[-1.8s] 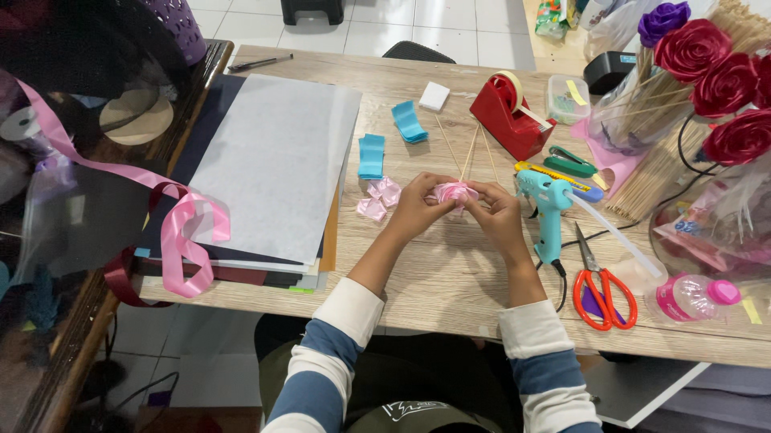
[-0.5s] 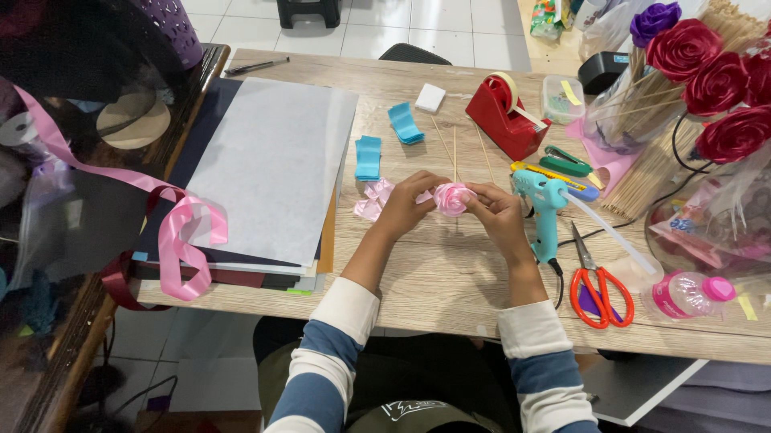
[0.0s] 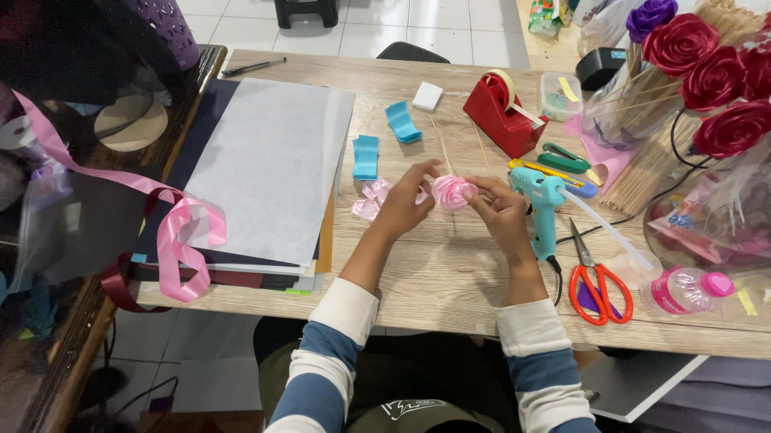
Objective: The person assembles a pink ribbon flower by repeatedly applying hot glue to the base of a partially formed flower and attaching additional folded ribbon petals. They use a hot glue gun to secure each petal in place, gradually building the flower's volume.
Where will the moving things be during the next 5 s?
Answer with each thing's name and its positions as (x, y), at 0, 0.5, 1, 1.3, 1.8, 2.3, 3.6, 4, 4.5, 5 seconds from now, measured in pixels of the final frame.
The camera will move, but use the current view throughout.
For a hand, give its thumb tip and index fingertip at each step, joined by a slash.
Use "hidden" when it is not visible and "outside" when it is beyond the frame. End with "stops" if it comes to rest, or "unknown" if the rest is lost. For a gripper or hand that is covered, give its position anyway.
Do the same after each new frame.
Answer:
turquoise hot glue gun: (542, 201) (542, 201) (542, 201) (542, 201) (542, 201) (542, 201) (542, 201) (542, 201) (542, 198) (515, 198)
folded pink ribbon petal: (422, 197) (422, 197) (422, 197) (422, 197) (422, 197) (422, 197) (422, 197) (422, 197) (425, 176) (428, 168)
left hand: (435, 200)/(440, 163) (428, 186)/(442, 173) (433, 183)/(441, 169) (436, 192)/(444, 172) (439, 198)/(449, 166) (445, 205)/(455, 177) (423, 199)/(428, 156) (414, 196)/(409, 185) (423, 177)/(412, 155) (423, 179)/(425, 156)
right hand: (464, 192)/(467, 176) (451, 202)/(464, 176) (452, 201)/(459, 184) (454, 202)/(459, 184) (456, 198)/(462, 181) (457, 198)/(462, 181) (470, 192)/(477, 170) (459, 205)/(460, 183) (531, 209)/(581, 198) (495, 199)/(496, 205)

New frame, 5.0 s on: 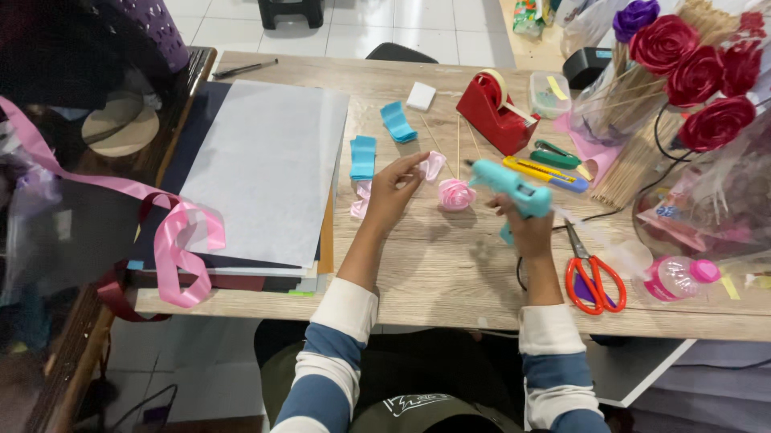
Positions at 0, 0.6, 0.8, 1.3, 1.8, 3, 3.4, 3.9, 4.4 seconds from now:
pink ribbon rose on a wooden skewer: (455, 195) (455, 195) (455, 195) (455, 195) (455, 195) (455, 195) (447, 197) (462, 173) (455, 173)
turquoise hot glue gun: (516, 192) (488, 207) (490, 208) (497, 201) (504, 199) (537, 196) stops
folded pink ribbon petal: (432, 165) (438, 169) (438, 171) (439, 175) (442, 177) (421, 167) (409, 167) (415, 167) (422, 170)
left hand: (425, 176)/(427, 154) (429, 181)/(429, 157) (430, 182)/(431, 159) (432, 186)/(434, 163) (432, 188)/(435, 165) (413, 177)/(411, 147) (409, 177)/(409, 156) (414, 176)/(410, 155) (421, 179)/(414, 156)
right hand: (496, 194)/(496, 201) (470, 211)/(492, 223) (469, 210)/(493, 226) (481, 205)/(497, 225) (481, 203)/(491, 222) (526, 225)/(585, 217) (446, 217)/(446, 169) (452, 172)/(467, 160) (451, 178)/(468, 164)

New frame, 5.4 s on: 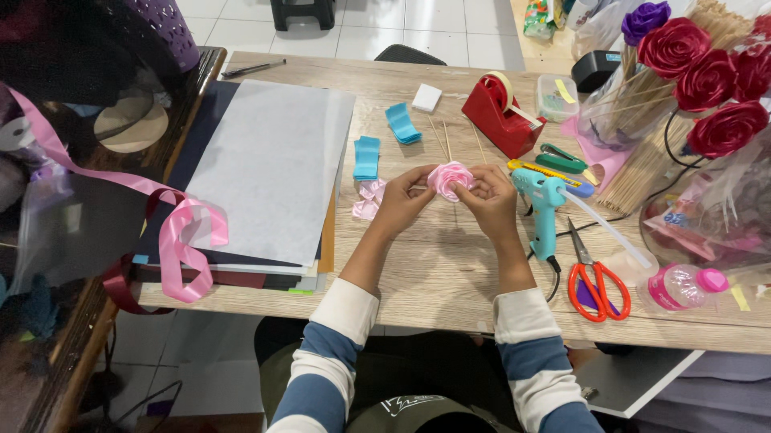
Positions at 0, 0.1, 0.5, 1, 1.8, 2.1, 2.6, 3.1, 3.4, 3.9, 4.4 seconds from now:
pink ribbon rose on a wooden skewer: (452, 180) (452, 181) (451, 183) (445, 183) (444, 184) (445, 183) (443, 185) (444, 186) (446, 186) (437, 199) (442, 204)
folded pink ribbon petal: (376, 190) (376, 190) (376, 190) (376, 190) (376, 190) (376, 190) (376, 190) (376, 190) (376, 190) (385, 191) (409, 175)
left hand: (441, 189)/(441, 167) (440, 189)/(441, 166) (441, 204)/(443, 169) (441, 191)/(437, 169) (445, 189)/(439, 171) (404, 158)/(428, 160) (444, 190)/(440, 171) (426, 167)/(438, 168) (419, 166)/(433, 163) (398, 202)/(388, 180) (405, 177)/(407, 157)
right hand: (452, 185)/(464, 172) (453, 184)/(464, 172) (453, 184)/(462, 172) (451, 187)/(460, 168) (448, 191)/(453, 176) (453, 188)/(457, 174) (449, 191)/(453, 177) (451, 189)/(456, 178) (455, 188)/(459, 177) (448, 201)/(450, 185) (478, 203)/(463, 174)

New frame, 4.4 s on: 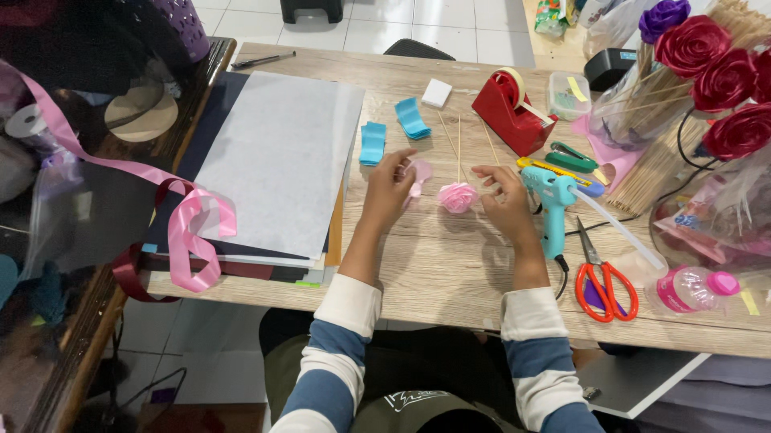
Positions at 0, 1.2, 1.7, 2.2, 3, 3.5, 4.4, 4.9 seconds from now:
turquoise hot glue gun: (551, 200) (551, 200) (551, 200) (549, 184) (498, 208) (506, 204) (528, 190) (527, 188)
folded pink ribbon petal: (419, 171) (360, 139) (444, 166) (453, 170) (449, 166) (450, 170) (455, 174) (431, 160)
left hand: (414, 172)/(417, 152) (350, 137)/(352, 139) (440, 175)/(425, 145) (446, 182)/(443, 153) (439, 179)/(437, 151) (440, 180)/(442, 159) (444, 185)/(449, 162) (421, 176)/(424, 151)
right hand: (487, 200)/(473, 170) (457, 182)/(456, 186) (558, 226)/(575, 225) (532, 192)/(549, 195) (479, 212)/(499, 216) (490, 207)/(509, 219) (510, 194)/(528, 212) (539, 191)/(566, 204)

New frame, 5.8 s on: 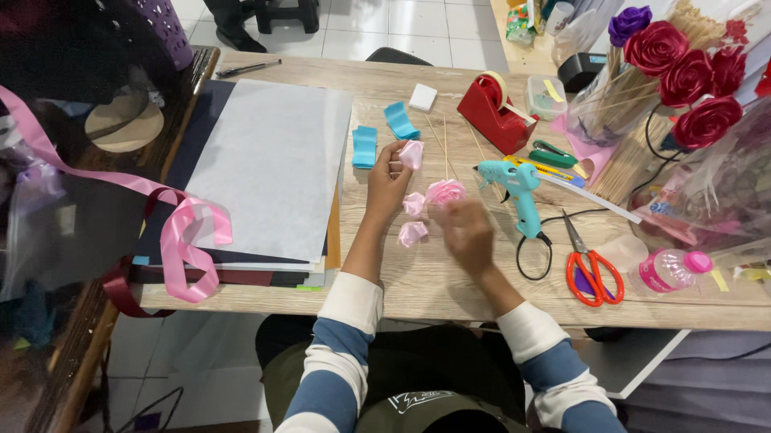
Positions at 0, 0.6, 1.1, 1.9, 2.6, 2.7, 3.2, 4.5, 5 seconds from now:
pink ribbon rose on a wooden skewer: (447, 195) (444, 188) (432, 200) (458, 172) (457, 175) (457, 176) (456, 178) stops
folded pink ribbon petal: (411, 154) (411, 157) (411, 159) (431, 168) (436, 174) (437, 174) hidden hidden hidden
left hand: (410, 168)/(406, 144) (409, 172)/(406, 149) (411, 172)/(407, 148) (429, 178)/(426, 157) (442, 183)/(440, 161) (444, 183)/(442, 163) (446, 189)/(443, 165) (446, 189)/(441, 165) (448, 187)/(447, 169)
right hand: (444, 212)/(444, 206) (452, 193)/(454, 161) (432, 216)/(430, 182) (461, 175)/(465, 168) (459, 176)/(461, 171) (461, 176)/(462, 172) (458, 177)/(462, 174) (457, 183)/(462, 168) (455, 187)/(457, 170)

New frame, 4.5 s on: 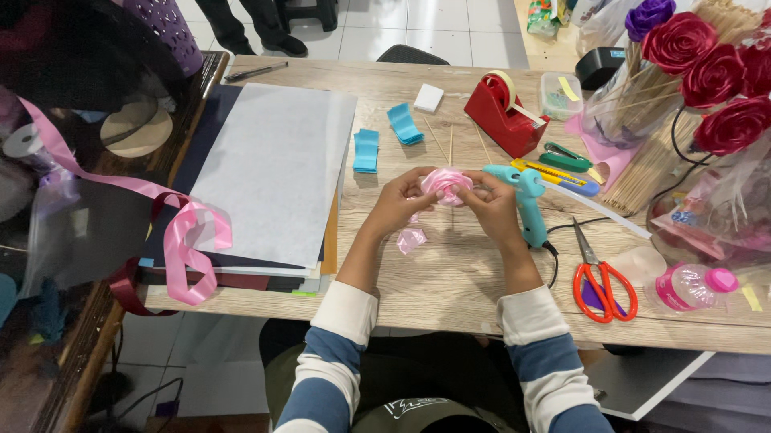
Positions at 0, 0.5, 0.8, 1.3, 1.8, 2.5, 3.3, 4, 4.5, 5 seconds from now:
turquoise hot glue gun: (526, 192) (526, 192) (526, 192) (526, 192) (526, 192) (519, 193) (501, 205) (494, 210) (497, 212) (501, 208)
folded pink ribbon petal: (414, 220) (414, 220) (414, 220) (414, 220) (407, 207) (394, 171) (413, 180) (433, 187) (434, 188) (438, 193)
folded pink ribbon petal: (411, 241) (411, 241) (411, 241) (411, 241) (411, 241) (397, 200) (409, 203) hidden hidden hidden
left hand: (441, 196)/(437, 171) (442, 195)/(443, 176) (436, 182)/(439, 166) (426, 174)/(435, 168) (405, 215)/(403, 201) (398, 173)/(406, 162) (417, 182)/(421, 163) (431, 191)/(428, 172) (432, 194)/(431, 175) (434, 198)/(434, 177)
right hand: (454, 190)/(460, 173) (450, 195)/(453, 177) (453, 194)/(454, 174) (455, 191)/(458, 174) (451, 197)/(452, 183) (518, 214)/(566, 208) (482, 215)/(488, 222) (476, 218)/(496, 227) (478, 219)/(499, 231) (484, 215)/(509, 234)

